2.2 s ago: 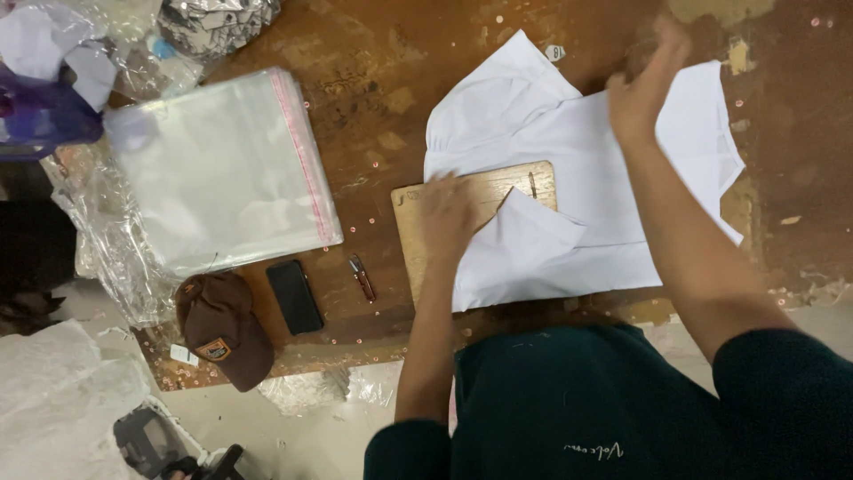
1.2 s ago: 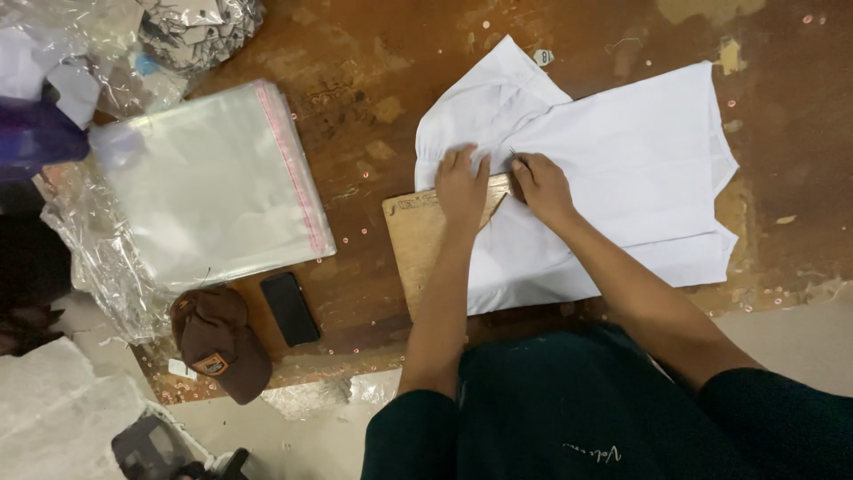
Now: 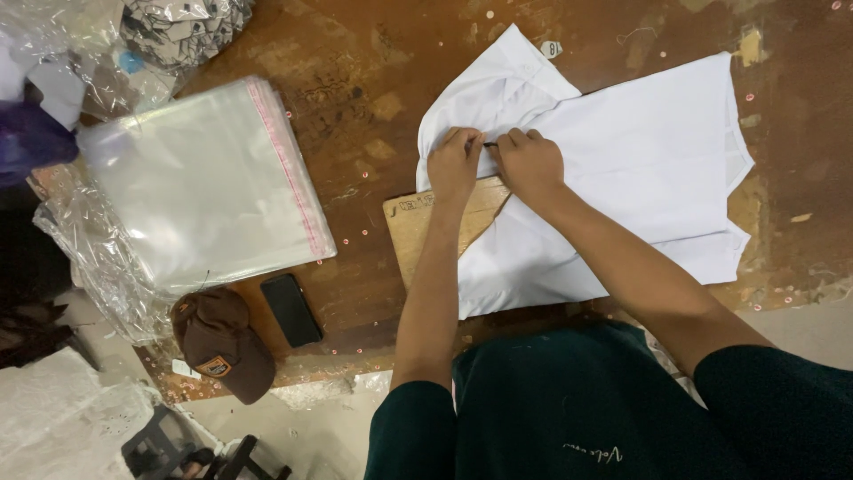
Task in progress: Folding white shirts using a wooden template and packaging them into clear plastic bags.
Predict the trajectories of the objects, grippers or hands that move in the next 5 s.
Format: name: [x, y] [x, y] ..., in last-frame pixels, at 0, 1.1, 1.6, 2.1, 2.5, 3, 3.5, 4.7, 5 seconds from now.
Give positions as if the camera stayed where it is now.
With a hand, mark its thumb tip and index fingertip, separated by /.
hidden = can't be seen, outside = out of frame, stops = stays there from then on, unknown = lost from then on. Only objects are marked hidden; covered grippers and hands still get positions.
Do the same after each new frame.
white short-sleeved shirt: [586, 180] [593, 190] [605, 226] [601, 250] [594, 233] [613, 246] [611, 226] [619, 241] [615, 241]
red-handled thread snips: [490, 144] [348, 301] stops
left hand: [485, 137]/[479, 141] [354, 248]/[345, 247] [467, 206]/[456, 208] [479, 271]/[472, 264] [478, 270]/[470, 261] [499, 233]/[487, 216] [499, 246]/[487, 222] [550, 230]/[540, 205] [559, 210]/[547, 196]
right hand: [496, 152]/[507, 151] [690, 100]/[692, 69] [708, 144]/[707, 136] [568, 251]/[568, 244] [615, 223]/[614, 219] [652, 278]/[656, 256] [534, 244]/[538, 245] [715, 213]/[735, 171] [726, 214]/[733, 182]

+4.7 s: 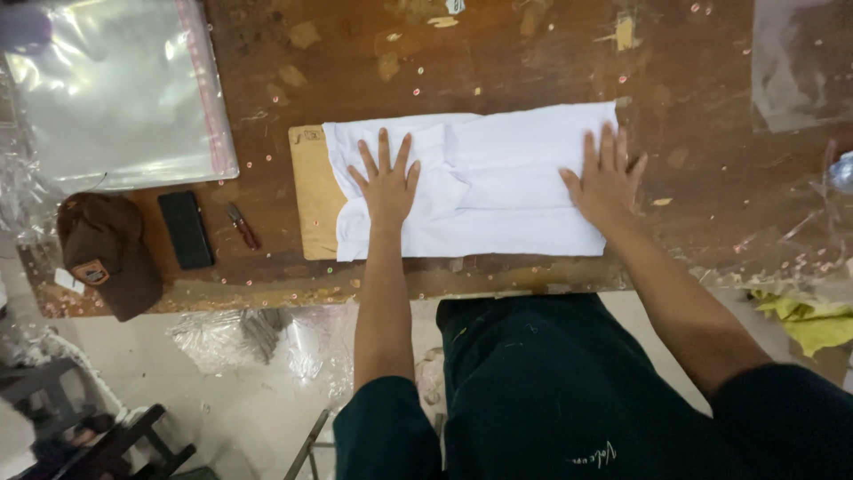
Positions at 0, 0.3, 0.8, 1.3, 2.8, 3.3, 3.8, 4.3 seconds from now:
white short-sleeved shirt: [477, 184] [477, 187] [475, 187] [471, 193] [371, 201] [349, 201] [350, 194] [386, 188]
wooden folding board: [315, 193] [315, 193] [315, 193] [315, 193] [315, 193] [315, 193] [442, 226] [453, 245]
left hand: [416, 164]/[409, 137] [431, 150]/[421, 134] [419, 139]/[418, 139] [331, 318]/[314, 332] [407, 256]/[407, 231] [314, 268]/[316, 273] [327, 296]/[322, 291] [368, 266]/[354, 258]
right hand: [558, 167]/[581, 134] [570, 172]/[578, 144] [569, 172]/[578, 144] [577, 168]/[570, 154] [360, 104]/[372, 121] [331, 135]/[338, 123] [414, 146]/[401, 131] [459, 166]/[467, 154]

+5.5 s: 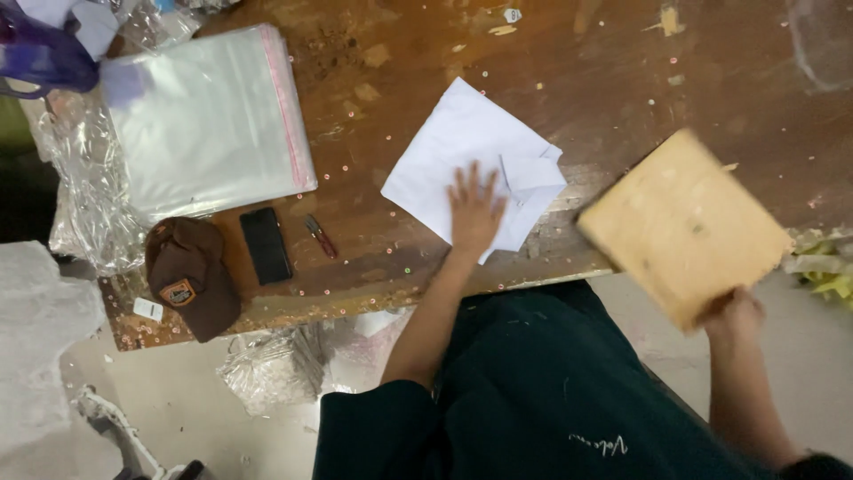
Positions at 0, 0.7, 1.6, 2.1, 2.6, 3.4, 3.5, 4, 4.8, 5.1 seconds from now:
white short-sleeved shirt: [471, 167] [490, 212] [471, 195] [471, 187] [563, 184] [620, 186] [598, 200] [538, 169] [509, 158] [513, 166]
wooden folding board: [685, 227] [701, 87] stops
clear plastic bag: hidden hidden hidden [189, 114] [410, 182] [450, 167] [468, 152] [529, 136] [521, 167] [513, 171]
left hand: [502, 197]/[490, 168] [484, 261]/[454, 268] [364, 183]/[362, 172] [251, 153]/[251, 158] [462, 235]/[456, 235] [518, 175]/[522, 155] [521, 166]/[536, 154] [640, 244]/[651, 226] [593, 245]/[593, 214] [499, 224]/[466, 208]
right hand: [730, 287]/[738, 286] [543, 213]/[552, 207] [472, 192]/[481, 191] [471, 187]/[485, 191] [561, 190]/[576, 193] [630, 215]/[632, 201] [614, 229]/[611, 214] [563, 206]/[568, 197] [534, 195]/[541, 154] [507, 270]/[491, 245]

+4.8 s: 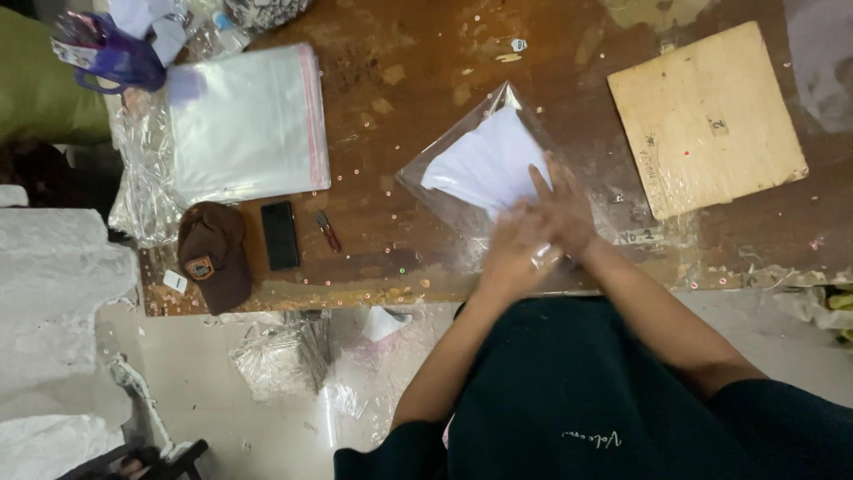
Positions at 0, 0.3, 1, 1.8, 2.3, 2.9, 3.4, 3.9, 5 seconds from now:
white short-sleeved shirt: [493, 171] [504, 181] [534, 140] [513, 136] stops
clear plastic bag: [504, 180] [504, 185] [538, 140] [516, 146] [513, 152] [508, 154] [510, 151] stops
left hand: [561, 257]/[561, 226] [483, 232]/[455, 215] [577, 187]/[568, 162] [478, 249]/[462, 232] [487, 258]/[483, 243] [473, 238]/[479, 238] [471, 239]/[484, 247] [476, 239]/[481, 240] [466, 239]/[473, 244]
right hand: [517, 208]/[529, 172] [492, 279]/[480, 254] [531, 240]/[522, 237] [565, 239]/[589, 204] [495, 266]/[491, 259] [519, 266]/[515, 260] [488, 267]/[485, 262] [544, 261]/[540, 254] [749, 214]/[751, 206]

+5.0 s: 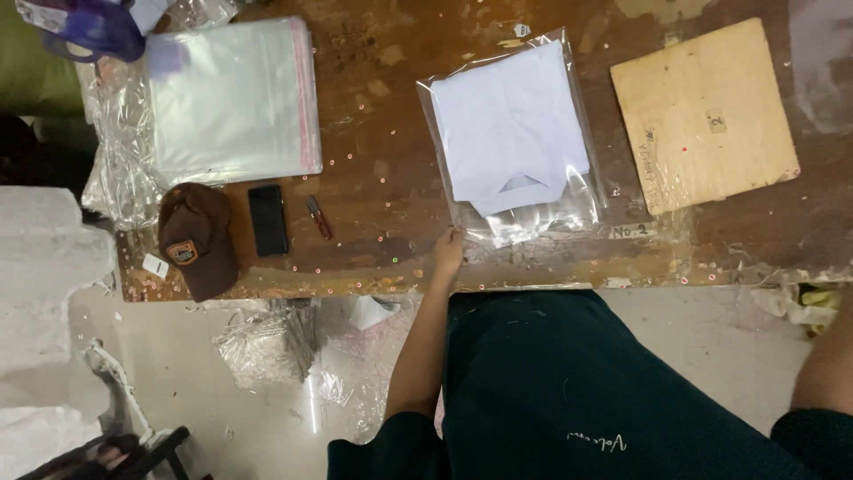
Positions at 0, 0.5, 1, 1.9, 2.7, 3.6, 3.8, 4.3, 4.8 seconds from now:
white short-sleeved shirt: [510, 128] [503, 157] [505, 133] [507, 163] [507, 163] hidden hidden hidden hidden
clear plastic bag: [512, 139] [503, 166] [505, 143] [506, 165] [507, 165] hidden hidden hidden hidden
left hand: [459, 229]/[466, 233] [457, 249]/[456, 248] [456, 235]/[456, 234] [448, 231]/[445, 232] [492, 266]/[484, 238] [510, 220]/[515, 210] [514, 227]/[522, 214] [552, 336]/[574, 328] outside
right hand: [743, 209]/[744, 201] [575, 210]/[582, 215] [593, 196]/[590, 202] [586, 209]/[588, 213] [566, 196]/[571, 171] [595, 72]/[585, 91] [553, 189]/[551, 190] [552, 334]/[554, 324] outside

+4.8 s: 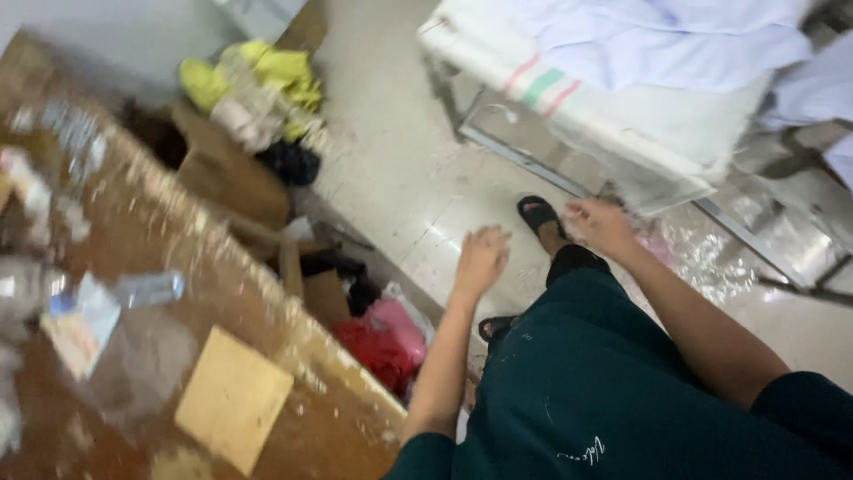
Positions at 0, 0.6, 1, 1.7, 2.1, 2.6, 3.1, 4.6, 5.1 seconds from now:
wooden folding board: [233, 399] [233, 399] [233, 399] [233, 399] [233, 399] [233, 399] [233, 399] hidden outside
white short-sleeved shirt: [673, 27] [673, 27] outside [433, 94] [381, 282] [308, 382] [353, 465] [345, 445] [341, 462]
left hand: [506, 250]/[509, 234] outside outside [356, 212]/[353, 212] [383, 408]/[383, 403] outside outside outside outside
right hand: [568, 213]/[567, 205] [681, 43]/[685, 35] [685, 22]/[686, 29] [495, 91]/[496, 89] [392, 240]/[383, 241] outside outside unknown

